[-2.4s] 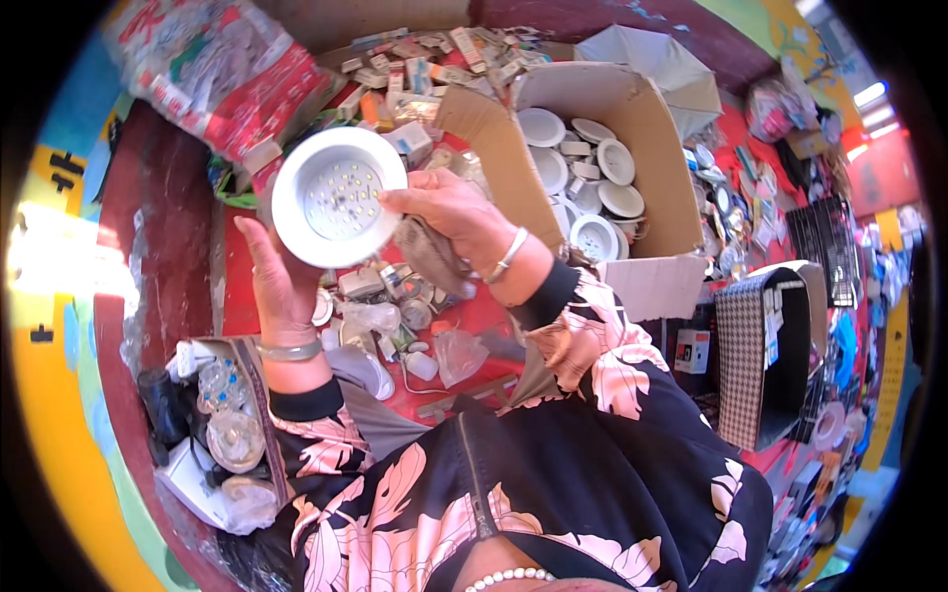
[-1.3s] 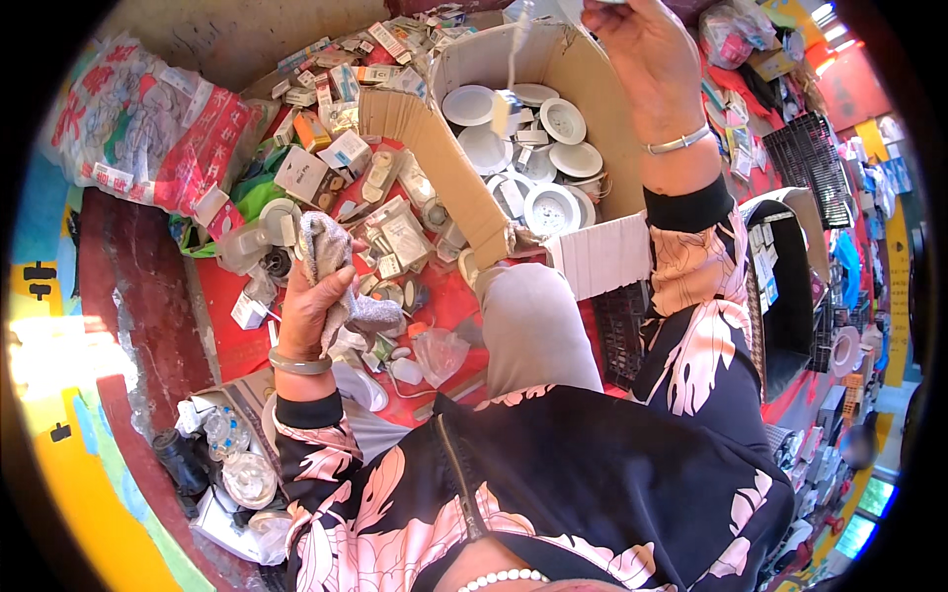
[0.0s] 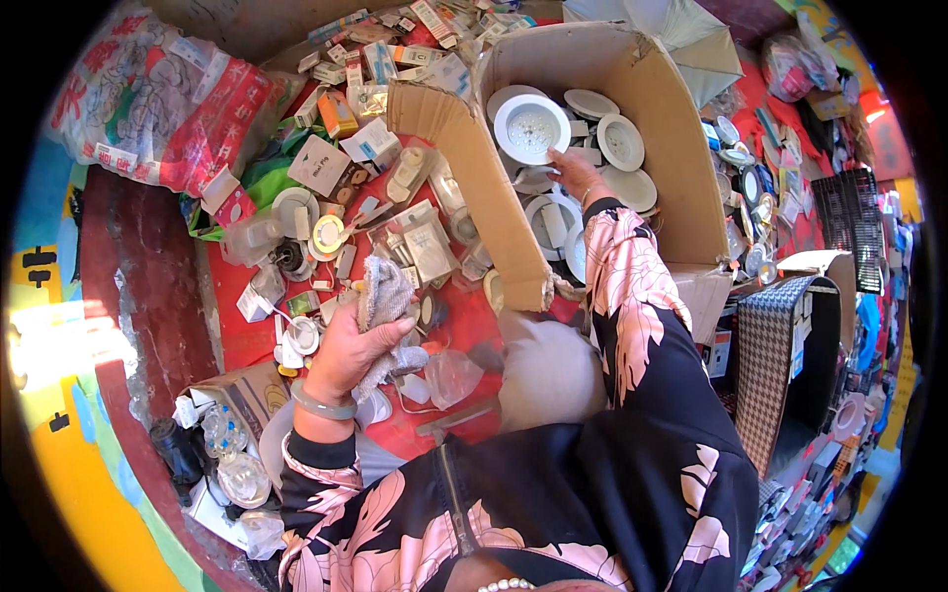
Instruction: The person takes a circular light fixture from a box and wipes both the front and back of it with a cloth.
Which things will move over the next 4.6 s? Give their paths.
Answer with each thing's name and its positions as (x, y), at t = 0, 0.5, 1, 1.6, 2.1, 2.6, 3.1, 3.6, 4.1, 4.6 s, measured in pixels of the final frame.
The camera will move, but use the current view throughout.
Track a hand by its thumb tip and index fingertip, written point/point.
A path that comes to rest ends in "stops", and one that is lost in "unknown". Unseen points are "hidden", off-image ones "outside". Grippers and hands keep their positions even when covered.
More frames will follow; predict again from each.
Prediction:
white round light fixture with LED dots: (532, 129) (531, 154) (526, 150) (525, 154) (528, 155) (534, 154) (500, 169) (500, 169) hidden hidden
grey cleaning cloth: (385, 314) (383, 312) (389, 312) (387, 311) (383, 313) (388, 309) (367, 309) (372, 271) (370, 337) (385, 337)
left hand: (409, 324)/(411, 297) (407, 325)/(408, 299) (413, 320)/(413, 300) (412, 319)/(408, 298) (405, 317)/(402, 303) (407, 314)/(403, 299) (357, 286)/(370, 284) (261, 293)/(279, 293) (227, 252)/(234, 259) (256, 242)/(253, 244)
right hand: (549, 150)/(547, 153) (550, 168)/(548, 177) (543, 164)/(542, 169) (538, 164)/(545, 181) (533, 133)/(546, 133) (533, 131)/(534, 119) (395, 229)/(375, 189) (368, 233)/(353, 229) (355, 257)/(341, 272) unknown

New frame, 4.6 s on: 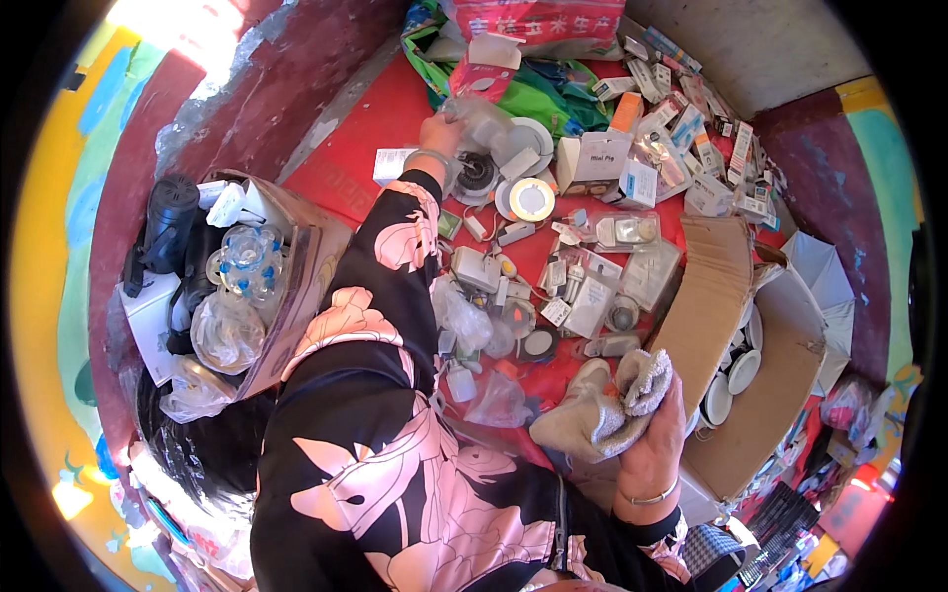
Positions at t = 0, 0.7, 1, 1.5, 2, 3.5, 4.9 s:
clear plastic container: (481, 126) (469, 146) (476, 158) (448, 211) (389, 280) stops
left hand: (466, 124)/(454, 118) (432, 113)/(438, 108) (447, 132)/(456, 129) (433, 178)/(442, 173) (424, 149)/(425, 143) (427, 256)/(416, 254) (437, 182)/(430, 175)

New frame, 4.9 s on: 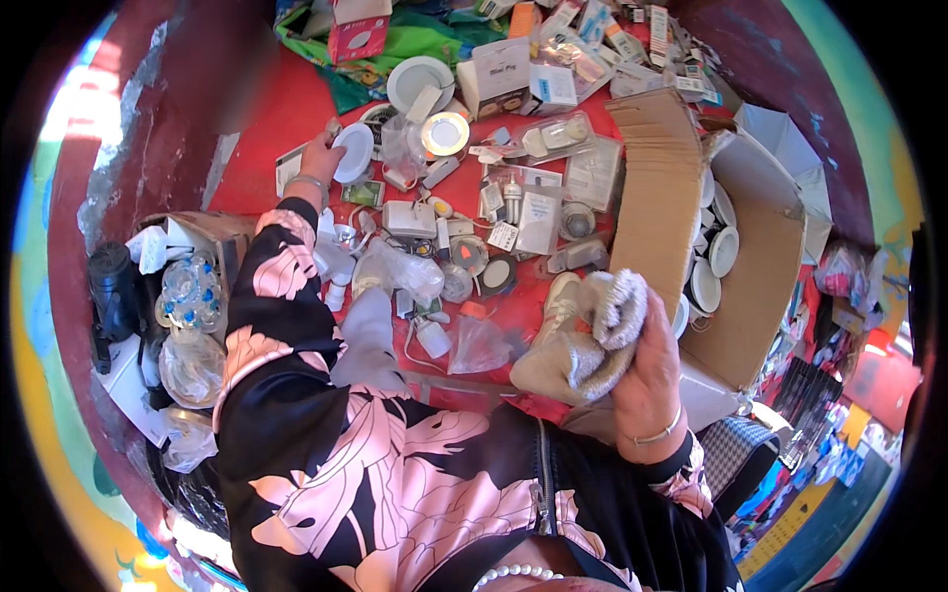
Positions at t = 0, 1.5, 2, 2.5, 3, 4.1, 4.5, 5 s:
grey cleaning cloth: (590, 340) (774, 213) (543, 358) (596, 366) (622, 365) (571, 430) (591, 339) (592, 352)
white round light fixture with finned back: (351, 152) (501, 196) (585, 274) (583, 315) (604, 349) (560, 282) (536, 249) (549, 274)
left hand: (346, 149)/(338, 144) (163, 307)/(488, 55) (437, 226)/(603, 204) (523, 336)/(614, 224) (589, 406)/(631, 250) (571, 313)/(586, 236) (386, 222)/(550, 160) (420, 271)/(568, 186)
right hand: (647, 282)/(619, 274) (811, 268)/(809, 216) (539, 399)/(533, 412) (638, 305)/(654, 292) (667, 305)/(692, 299) (606, 380)/(627, 379) (590, 350)/(599, 346) (594, 344)/(604, 338)

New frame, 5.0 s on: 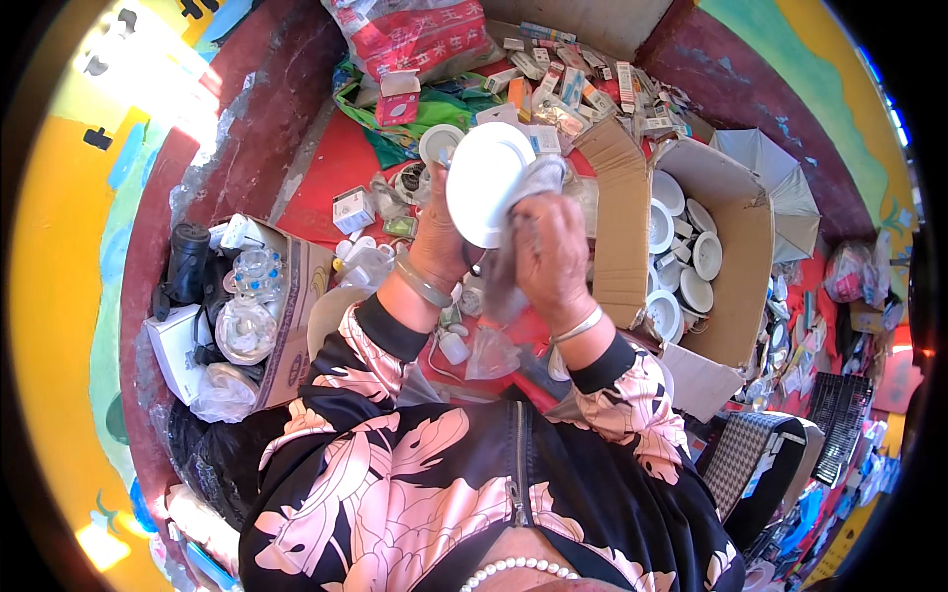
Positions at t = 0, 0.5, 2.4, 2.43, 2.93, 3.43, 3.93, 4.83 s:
grey cleaning cloth: (521, 222) (542, 226) (498, 179) (496, 178) (497, 190) (583, 177) (579, 212) (585, 234)
white round light fixture with finned back: (490, 184) (501, 190) (482, 187) (481, 186) (476, 177) (521, 173) (521, 200) (526, 194)
left hand: (426, 161)/(500, 151) (432, 164)/(503, 159) (432, 154)/(507, 146) (431, 155)/(505, 146) (437, 155)/(499, 161) (527, 194)/(503, 151) (525, 240)/(515, 177) (529, 229)/(513, 170)
right hand: (523, 221)/(523, 208) (542, 210)/(540, 200) (480, 232)/(497, 179) (477, 235)/(494, 180) (503, 235)/(497, 193) (576, 198)/(583, 157) (577, 221)/(564, 196) (586, 221)/(563, 201)

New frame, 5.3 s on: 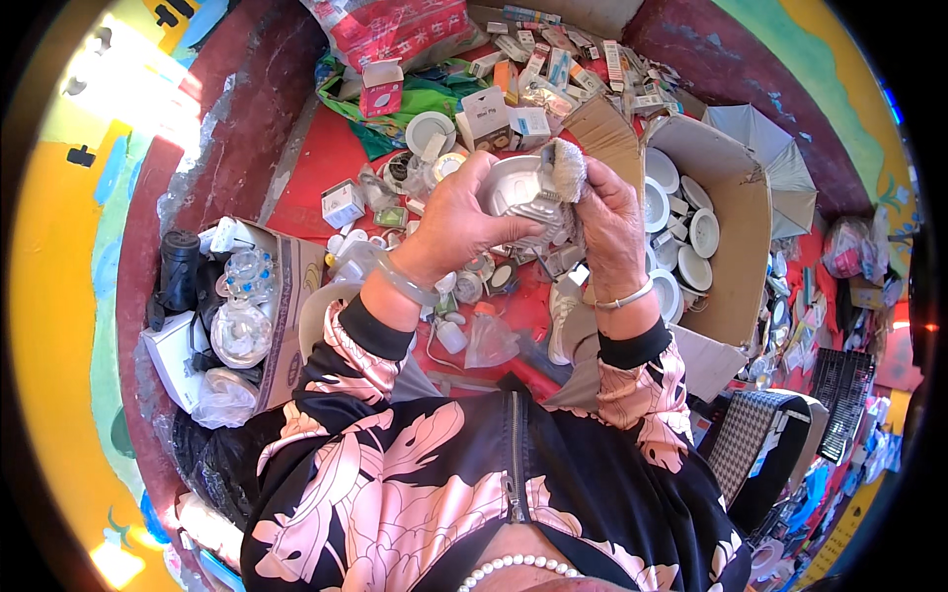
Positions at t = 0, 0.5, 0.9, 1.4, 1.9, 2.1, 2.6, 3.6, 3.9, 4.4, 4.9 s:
grey cleaning cloth: (563, 178) (601, 169) (584, 186) (614, 171) (574, 219) (575, 223) (573, 229) (625, 230) (680, 163) (568, 232) (570, 234)
white round light fixture with finned back: (523, 192) (533, 177) (524, 193) (510, 172) (537, 192) (541, 196) (544, 204) (506, 179) (497, 178) (516, 216) (516, 216)
left hand: (536, 227)/(521, 170) (531, 207)/(524, 158) (513, 212)/(526, 167) (510, 205)/(505, 154) (523, 231)/(525, 192) (528, 236)/(528, 196) (531, 243)/(535, 205) (500, 214)/(491, 176) (487, 206)/(489, 150) (512, 251)/(519, 197) (511, 249)/(518, 206)
right hand: (568, 177)/(556, 158) (613, 160)/(598, 143) (591, 173)/(580, 143) (649, 158)/(640, 144) (579, 176)/(570, 164) (584, 178)/(575, 167) (582, 178)/(570, 172) (644, 178)/(638, 189) (722, 181)/(707, 158) (562, 213)/(552, 204) (561, 213)/(554, 209)

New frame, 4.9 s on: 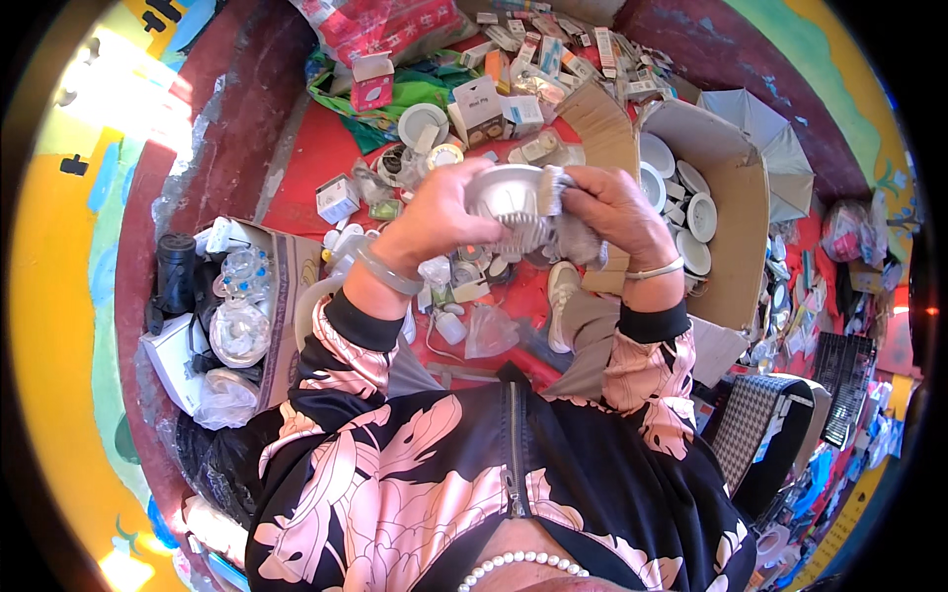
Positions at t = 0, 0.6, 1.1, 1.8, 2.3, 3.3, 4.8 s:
grey cleaning cloth: (566, 219) (551, 209) (586, 174) (538, 203) (562, 199) (566, 199) (560, 210)
white round light fixture with finned back: (511, 203) (510, 204) (541, 152) (504, 143) (514, 163) (516, 160) (523, 214)
left hand: (507, 236)/(513, 192) (507, 203)/(504, 166) (469, 163)/(460, 152) (499, 169)/(491, 124) (515, 183)/(510, 136) (515, 185)/(512, 134) (518, 242)/(523, 187)
right hand: (556, 198)/(550, 194) (555, 189)/(552, 181) (601, 145)/(583, 138) (564, 161)/(550, 152) (573, 156)/(557, 143) (595, 151)/(574, 138) (547, 199)/(540, 194)

